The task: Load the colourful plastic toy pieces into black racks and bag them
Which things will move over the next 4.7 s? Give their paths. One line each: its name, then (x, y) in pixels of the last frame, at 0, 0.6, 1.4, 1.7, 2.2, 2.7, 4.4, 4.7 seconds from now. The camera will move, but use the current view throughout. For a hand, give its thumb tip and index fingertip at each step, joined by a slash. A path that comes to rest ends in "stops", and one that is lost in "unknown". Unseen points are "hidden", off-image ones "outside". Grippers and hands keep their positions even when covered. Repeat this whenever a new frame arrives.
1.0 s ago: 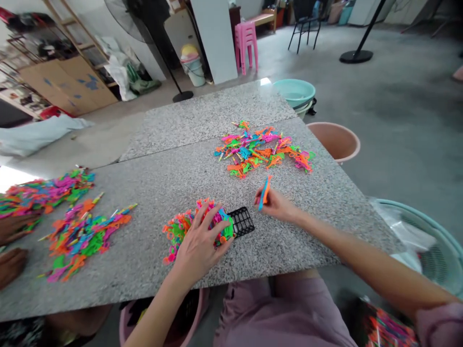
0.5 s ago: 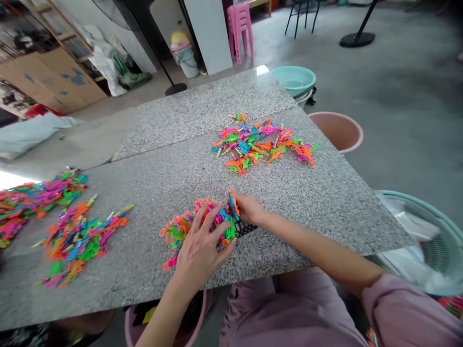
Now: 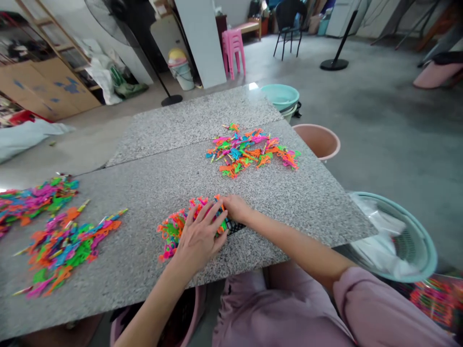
orange and green toy gun: hidden hidden (253, 217) (239, 220) (244, 213) (233, 222) hidden hidden
right hand: (220, 212)/(215, 208) (262, 171)/(257, 169) (248, 228)/(244, 226) (235, 231)/(236, 225) (237, 229)/(238, 228) (235, 227)/(233, 224) (225, 214)/(221, 211) unknown

